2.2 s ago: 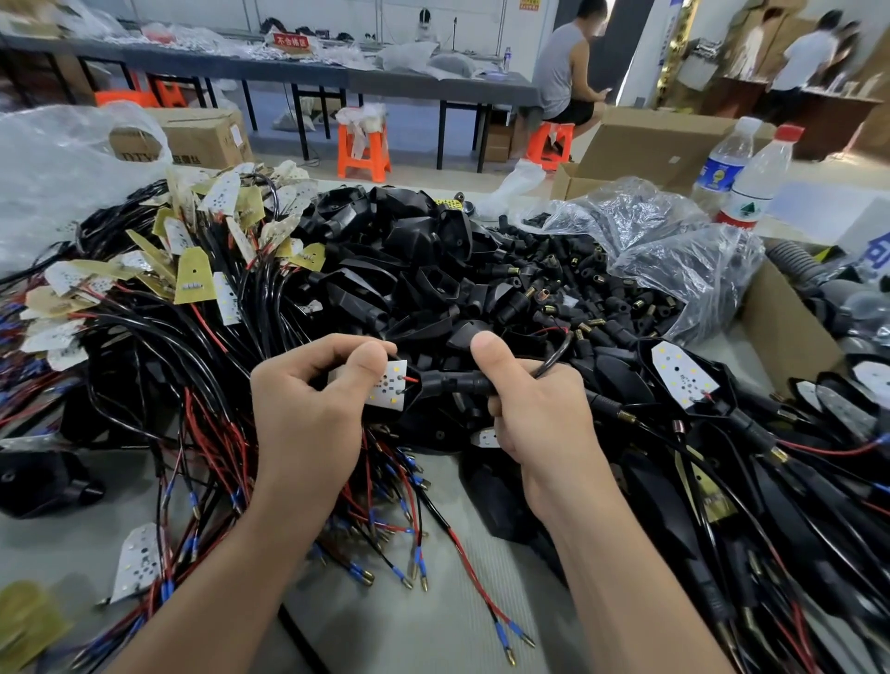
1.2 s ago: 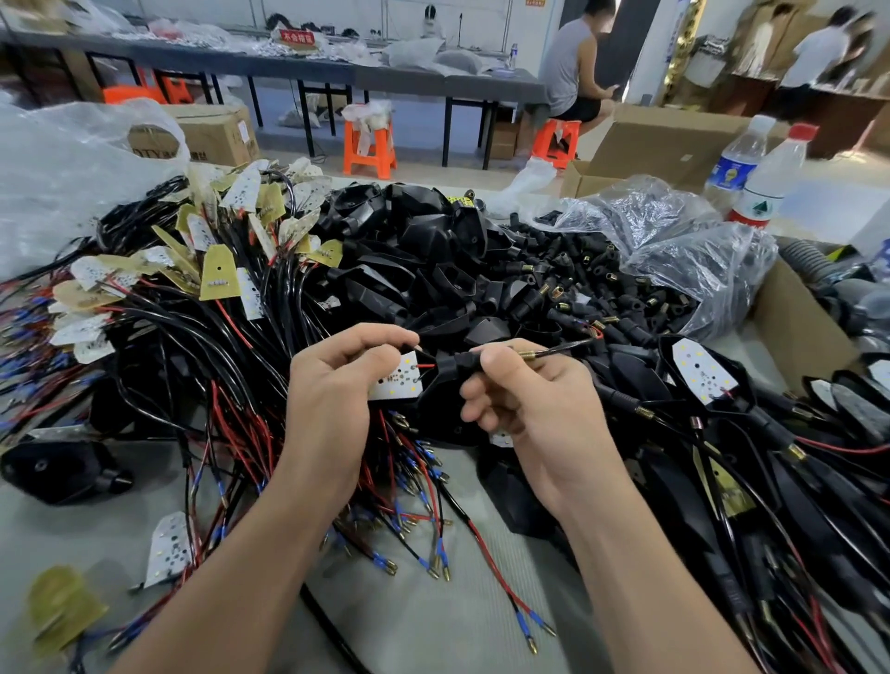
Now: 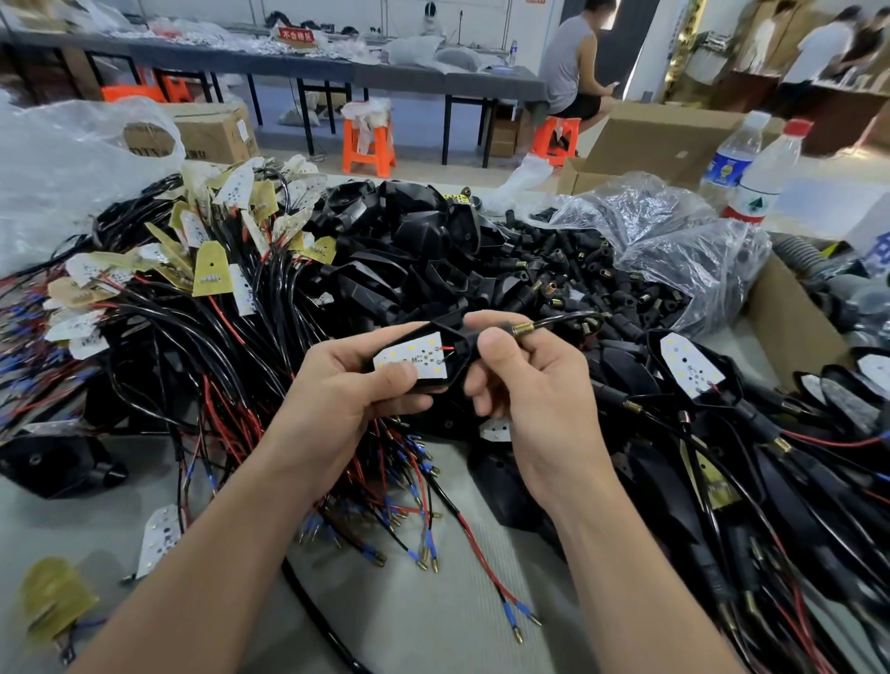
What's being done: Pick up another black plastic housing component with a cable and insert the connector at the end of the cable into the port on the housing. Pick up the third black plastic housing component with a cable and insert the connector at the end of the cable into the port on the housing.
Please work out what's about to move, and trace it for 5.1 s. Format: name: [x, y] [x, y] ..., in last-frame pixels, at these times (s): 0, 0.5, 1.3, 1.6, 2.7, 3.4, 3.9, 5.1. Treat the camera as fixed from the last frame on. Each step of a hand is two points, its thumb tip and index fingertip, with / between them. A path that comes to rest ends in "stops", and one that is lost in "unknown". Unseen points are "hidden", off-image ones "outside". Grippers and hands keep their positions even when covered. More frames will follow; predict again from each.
black turn signal housing with LED board and cable: [434, 353] [405, 342] [548, 246] [787, 390] [671, 367] stops
left hand: [425, 372]/[435, 324] [395, 342]/[409, 329] [498, 220]/[506, 230] [636, 359]/[642, 279] [443, 347]/[444, 254] [514, 385]/[520, 328] [470, 337]/[488, 283] [283, 273]/[326, 261]
right hand: [484, 336]/[467, 330] [482, 325]/[479, 336] [758, 282]/[739, 303] outside/[871, 470] [482, 336]/[479, 285] [533, 373]/[543, 361] [504, 362]/[506, 344] [353, 399]/[367, 396]

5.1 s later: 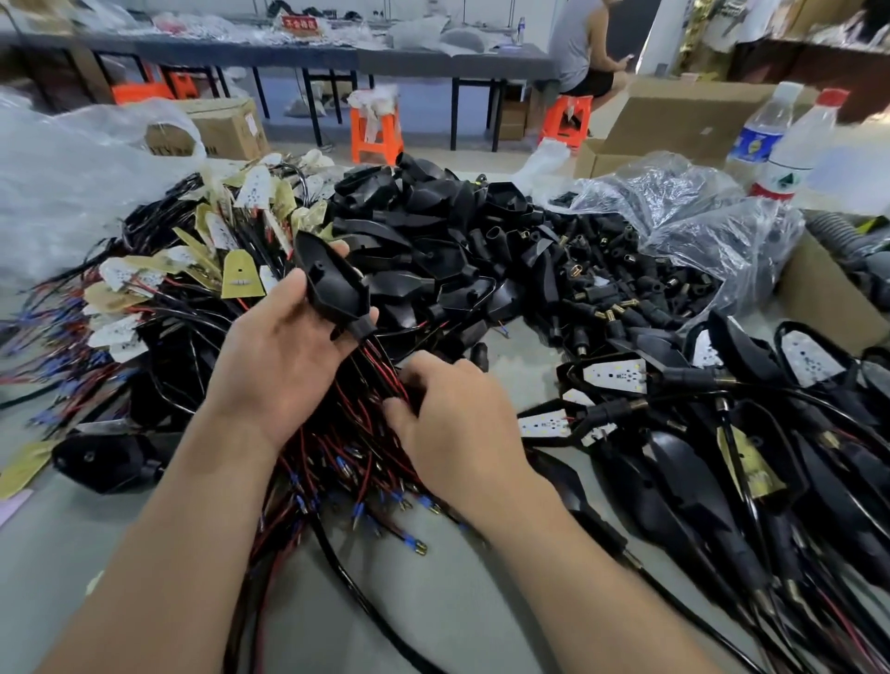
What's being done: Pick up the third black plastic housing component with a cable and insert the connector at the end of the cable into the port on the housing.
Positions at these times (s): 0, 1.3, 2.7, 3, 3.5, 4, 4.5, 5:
black plastic housing shell: [334, 283] [300, 281] [448, 382] [438, 379] [435, 380] [459, 350] [456, 347] [441, 373]
black cable with LED board and red wire leads: [394, 378] [422, 203] [581, 291] [590, 292] [579, 306] [591, 305] [588, 311] [578, 332]
left hand: [313, 272]/[356, 259] [288, 265]/[318, 259] [443, 345]/[483, 371] [438, 337]/[483, 364] [443, 330]/[461, 332] [473, 357]/[473, 308] [479, 365]/[469, 301] [430, 321]/[460, 378]
right hand: [384, 395]/[398, 391] [420, 223]/[409, 212] [551, 289]/[532, 312] [564, 283]/[550, 307] [503, 349]/[512, 333] [515, 337]/[509, 331] [478, 350]/[468, 346] [438, 373]/[486, 332]

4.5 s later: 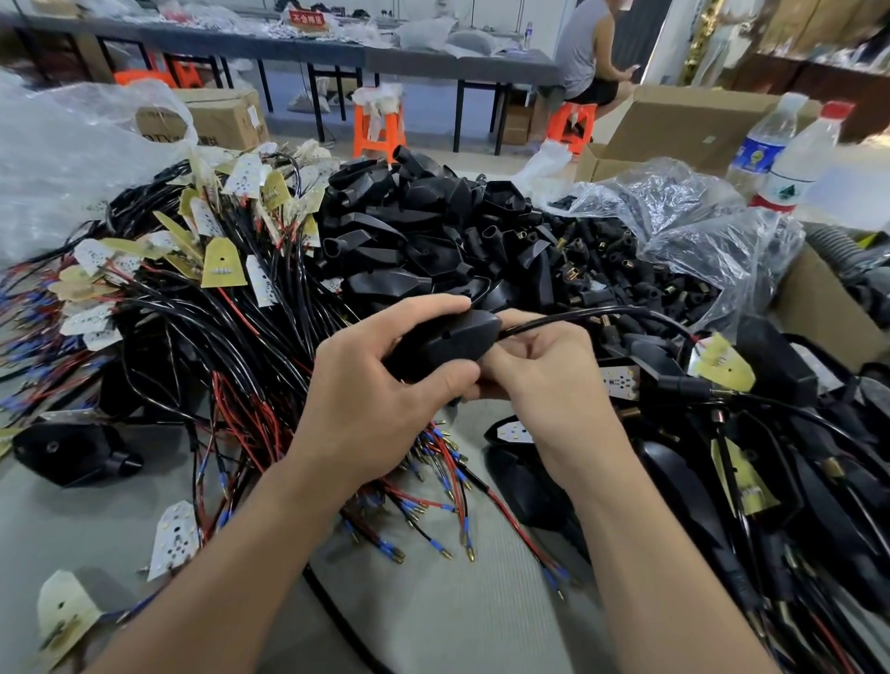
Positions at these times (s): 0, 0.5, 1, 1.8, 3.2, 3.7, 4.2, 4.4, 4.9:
black plastic housing shell: [445, 345] [429, 372] [497, 345] [505, 343] [506, 334] [498, 346] [475, 357] [480, 358] [494, 372]
black cable with LED board and red wire leads: [584, 313] [572, 334] [602, 346] [550, 332] [429, 346] [420, 350] [402, 358] stops
left hand: [469, 365]/[461, 298] [420, 317]/[449, 378] [446, 362]/[451, 338] [340, 302]/[346, 284] [418, 344]/[435, 328] [410, 337]/[425, 368] [463, 365]/[457, 331] [454, 363]/[466, 326] [449, 370]/[467, 329]
right hand: [469, 349]/[458, 345] [425, 371]/[477, 330] [488, 337]/[496, 357] [493, 380]/[487, 313] [488, 362]/[489, 311] [493, 358]/[487, 335] [492, 328]/[475, 334] [486, 336]/[475, 349] [488, 355]/[469, 359]

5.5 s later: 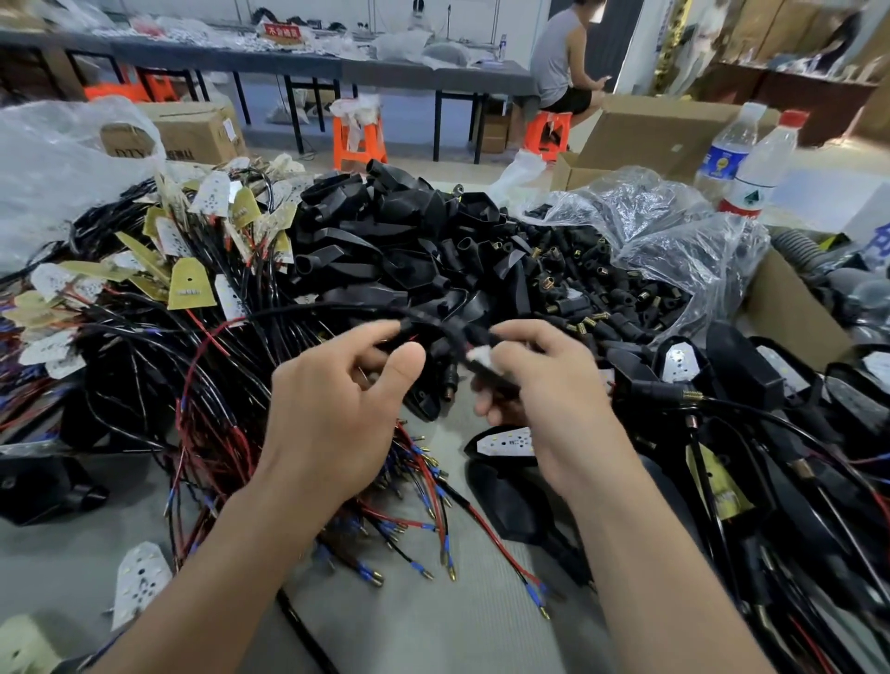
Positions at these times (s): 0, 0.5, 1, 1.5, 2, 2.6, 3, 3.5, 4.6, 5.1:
black plastic housing shell: [489, 367] [468, 397] [342, 549] [360, 612] [405, 636] [431, 664] outside outside outside outside
black cable with LED board and red wire leads: [341, 307] [346, 303] [392, 350] [475, 431] [495, 451] [468, 519] [466, 543] [471, 544] [434, 551] [434, 552]
left hand: [413, 340]/[408, 325] [371, 316]/[366, 400] [444, 402]/[440, 447] [489, 494]/[482, 531] [503, 446]/[502, 528] [434, 374]/[430, 362] [443, 378]/[439, 380] [433, 386]/[429, 398] [430, 370]/[434, 363] [417, 365]/[440, 353]
right hand: [491, 361]/[483, 338] [452, 395]/[461, 384] [461, 349]/[432, 360] [471, 348]/[446, 337] [487, 324]/[487, 323] [446, 379]/[449, 401] [551, 337]/[557, 347] [552, 297]/[530, 291] [528, 336]/[533, 319] [518, 338]/[512, 321]

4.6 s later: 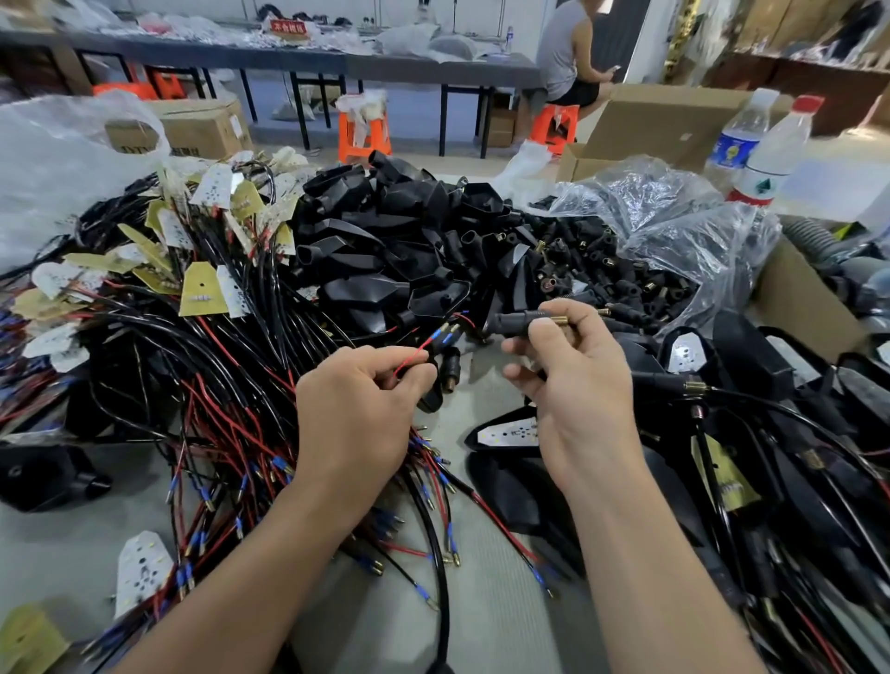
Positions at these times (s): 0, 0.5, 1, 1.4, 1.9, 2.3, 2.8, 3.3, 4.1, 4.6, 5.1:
black plastic housing shell: [439, 670] [438, 669] [436, 671] [435, 669] [434, 667] [437, 667] [399, 646] [390, 634] [403, 648] [409, 657] [417, 651]
black cable with LED board and red wire leads: [434, 542] [434, 542] [428, 538] [439, 536] [445, 514] [444, 534] [430, 486] [422, 463] [470, 497] [471, 513] [475, 513]
black stem connector with brass thread: [521, 324] [507, 329] [482, 340] [465, 342] [459, 350] [444, 360] [447, 344] [419, 320] [397, 334] [363, 323] [373, 325]
left hand: [431, 361]/[435, 353] [418, 355]/[441, 344] [402, 351]/[424, 350] [439, 370]/[442, 337] [443, 374]/[442, 382] [440, 375]/[439, 352] [445, 370]/[443, 352] [420, 348]/[447, 340] [414, 350]/[422, 333] [384, 333]/[389, 320] [391, 335]/[396, 330]
right hand: [530, 326]/[535, 309] [520, 328]/[514, 311] [493, 339]/[479, 312] [477, 344]/[468, 325] [466, 352]/[461, 336] [466, 337]/[441, 346] [530, 304]/[488, 314] [460, 339]/[437, 361] [448, 360]/[452, 377] [460, 386]/[463, 394] [457, 385]/[457, 397]

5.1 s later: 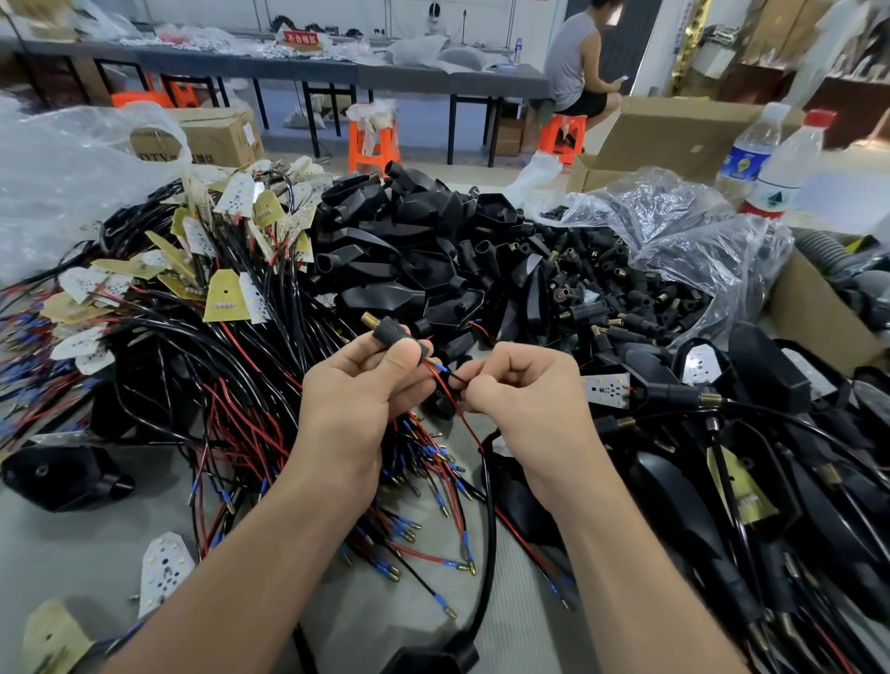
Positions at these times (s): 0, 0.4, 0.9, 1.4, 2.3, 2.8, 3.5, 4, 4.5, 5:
black plastic housing shell: [434, 659] [436, 658] [439, 655] [437, 653] [432, 647] [430, 642] [396, 630] [450, 621] [490, 612] [485, 613]
black cable with LED board and red wire leads: [491, 521] [493, 525] [489, 524] [470, 514] [471, 504] [473, 495] [455, 477] [450, 436] [457, 422] [453, 400]
left hand: [408, 343]/[413, 338] [416, 346]/[413, 341] [428, 346]/[429, 347] [414, 338]/[429, 332] [429, 347]/[434, 353] [421, 342]/[433, 345] [415, 336]/[425, 352] [430, 348]/[425, 353] [425, 342]/[406, 374] [435, 351]/[442, 359]
right hand: [473, 394]/[473, 405] [459, 407]/[469, 420] [453, 376]/[446, 390] [445, 363]/[434, 381] [437, 377]/[425, 388] [443, 379]/[426, 387] [429, 415]/[421, 443] [421, 394]/[440, 435] [424, 389]/[457, 427] [422, 408]/[418, 408]

